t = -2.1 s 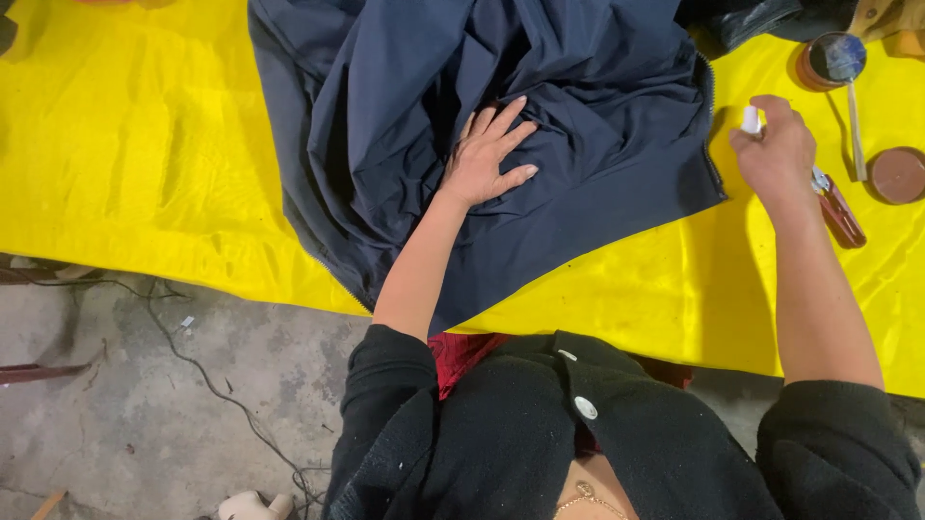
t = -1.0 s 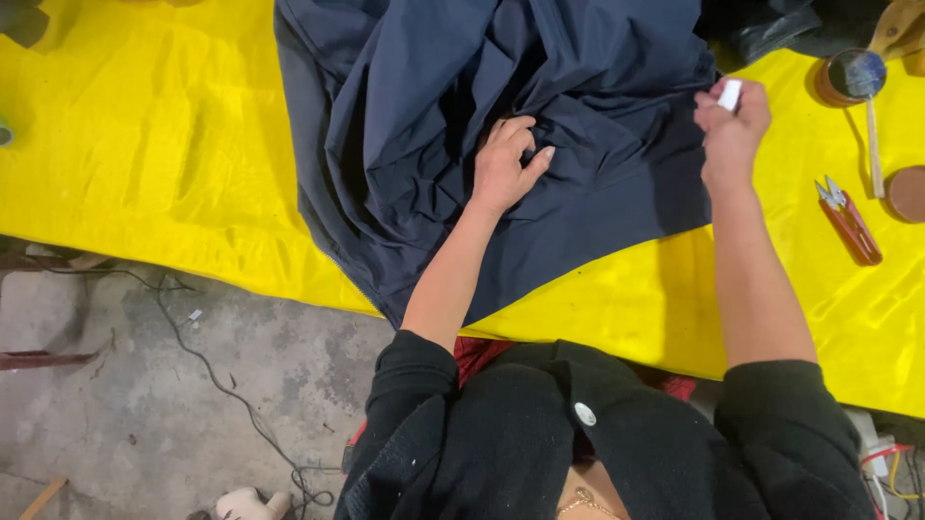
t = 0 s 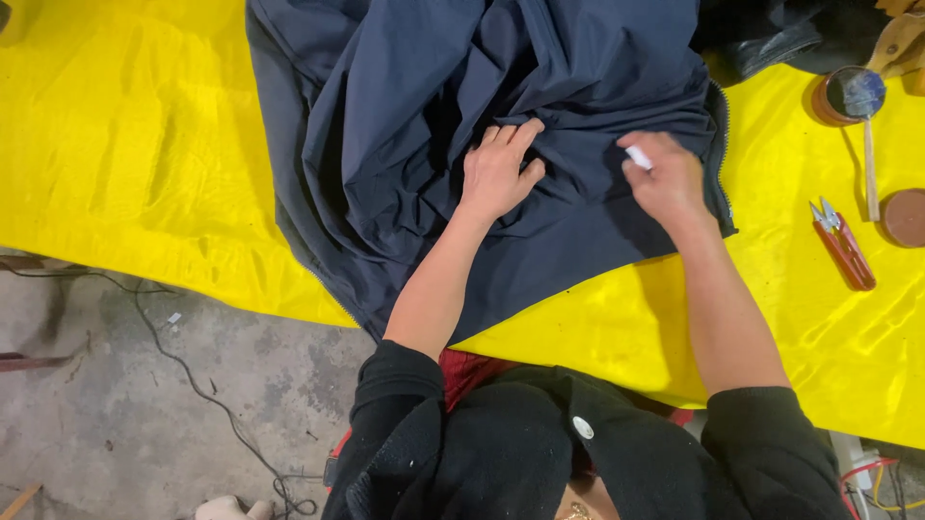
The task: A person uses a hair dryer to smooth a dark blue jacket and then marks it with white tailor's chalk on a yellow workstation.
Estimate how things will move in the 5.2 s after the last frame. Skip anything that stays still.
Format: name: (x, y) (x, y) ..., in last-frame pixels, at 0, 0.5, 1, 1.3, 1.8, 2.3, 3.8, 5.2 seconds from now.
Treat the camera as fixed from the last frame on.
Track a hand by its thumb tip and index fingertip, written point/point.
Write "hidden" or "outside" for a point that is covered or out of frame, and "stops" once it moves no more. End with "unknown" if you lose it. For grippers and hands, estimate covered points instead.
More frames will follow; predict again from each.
dark blue jacket: (474, 144) (463, 153) (465, 155) (464, 159) (467, 162) (465, 166) (472, 181) (470, 181)
small clear spray bottle with white cap: (640, 159) (740, 123) (750, 133) (701, 161) (649, 229) (701, 222) (648, 227) (539, 288)
left hand: (537, 159)/(538, 127) (541, 165)/(541, 120) (540, 163)/(543, 116) (545, 163)/(543, 116) (553, 166)/(544, 115) (552, 167)/(545, 117) (540, 206)/(548, 159) (531, 194)/(545, 160)
right hand: (628, 162)/(621, 141) (715, 122)/(745, 89) (721, 132)/(740, 99) (668, 180)/(691, 122) (621, 240)/(628, 201) (689, 231)/(683, 205) (627, 229)/(629, 209) (527, 304)/(507, 271)

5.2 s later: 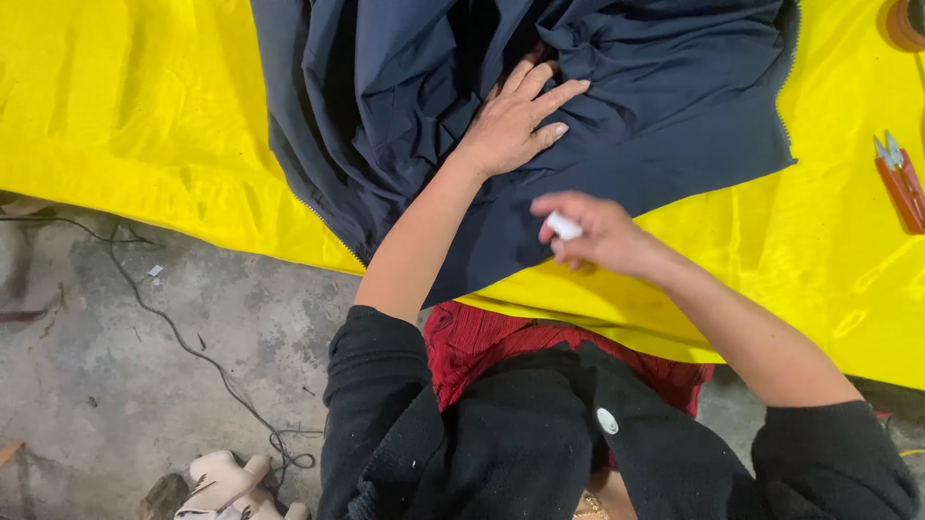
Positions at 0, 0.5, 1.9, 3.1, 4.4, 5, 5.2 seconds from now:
small clear spray bottle with white cap: (568, 230) (528, 220) (752, 171) (567, 242) (712, 104) (777, 70) (622, 139)
left hand: (563, 124)/(582, 83) (557, 120)/(582, 84) (523, 288)/(533, 220) (518, 270)/(509, 220) (516, 269)/(517, 232) (515, 269)/(519, 236) (516, 270)/(519, 240)
right hand: (555, 247)/(533, 212) (518, 241)/(497, 213) (720, 168)/(742, 145) (549, 263)/(530, 228) (673, 132)/(688, 82) (757, 82)/(764, 44) (597, 165)/(594, 119)

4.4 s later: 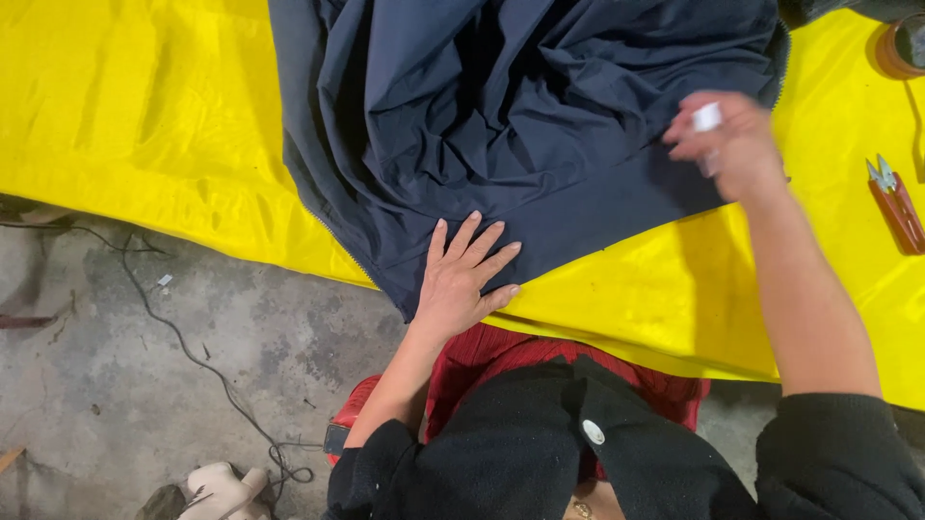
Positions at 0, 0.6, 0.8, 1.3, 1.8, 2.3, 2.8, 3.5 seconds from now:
small clear spray bottle with white cap: (707, 127) (769, 96) (620, 159) (546, 172) (585, 172) (581, 145) (569, 308) (556, 290)
left hand: (516, 283)/(517, 247) (515, 282)/(519, 250) (516, 283)/(520, 254) (514, 284)/(520, 251) (516, 285)/(522, 249) (517, 286)/(505, 231) (539, 292)/(539, 243) (563, 291)/(554, 240)
right hand: (670, 153)/(683, 106) (751, 107)/(755, 71) (595, 183)/(593, 140) (533, 198)/(516, 160) (568, 182)/(556, 146) (565, 158)/(560, 127) (552, 215)/(538, 206) (589, 286)/(577, 282)

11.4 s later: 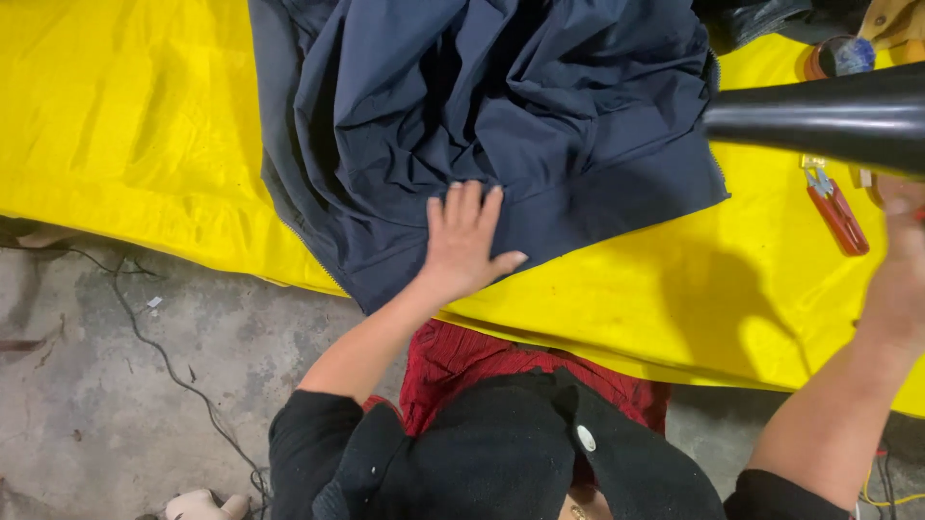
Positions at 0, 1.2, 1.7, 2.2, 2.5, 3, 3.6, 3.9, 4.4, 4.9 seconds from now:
dark blue jacket: (465, 124) (474, 127) (474, 127) (474, 127) (474, 122) (471, 126) (472, 129) (477, 129) (516, 124) (518, 120)
left hand: (521, 254)/(497, 189) (548, 289)/(556, 240) (549, 292)/(555, 244) (573, 208)/(584, 145) (563, 189)/(564, 123) (534, 190)/(530, 137) (471, 219)/(451, 168) (459, 227)/(434, 179) (503, 260)/(491, 210) (503, 254)/(496, 210)

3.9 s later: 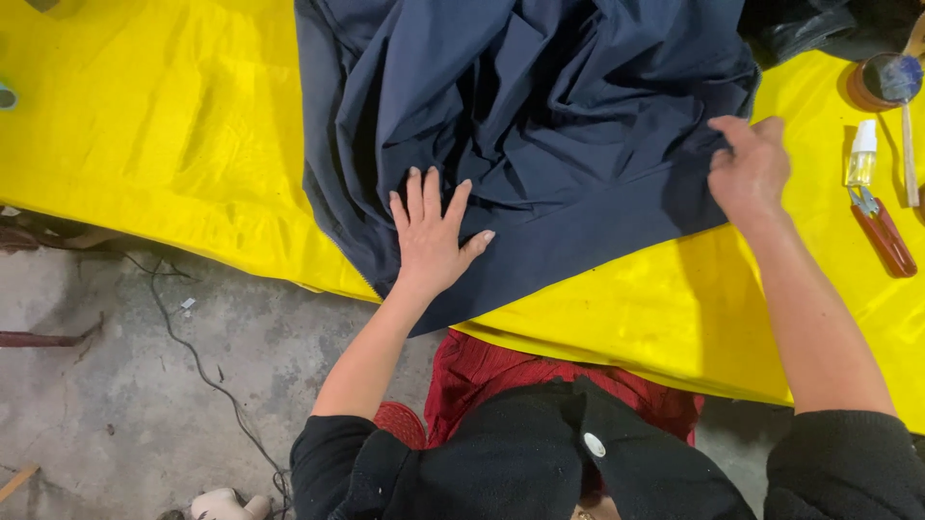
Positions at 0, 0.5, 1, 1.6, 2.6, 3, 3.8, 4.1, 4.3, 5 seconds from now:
dark blue jacket: (509, 133) (549, 128) (550, 124) (548, 126) (546, 126) (548, 127) (542, 131) stops
left hand: (489, 229)/(466, 181) (532, 263)/(522, 213) (532, 257)/(527, 213) (527, 255)/(527, 208) (517, 108)/(516, 65) (539, 135)/(543, 95) (549, 174)/(548, 122) (541, 162)/(518, 122) (541, 161)/(512, 121) (542, 128)/(541, 95)
right hand: (726, 148)/(721, 118) (704, 110)/(723, 106) (593, 134)/(605, 102) (542, 224)/(541, 181) (525, 266)/(516, 253) (534, 238)/(519, 232) (571, 160)/(573, 122) (642, 122)/(660, 91) (562, 185)/(572, 136) (582, 224)/(577, 178)

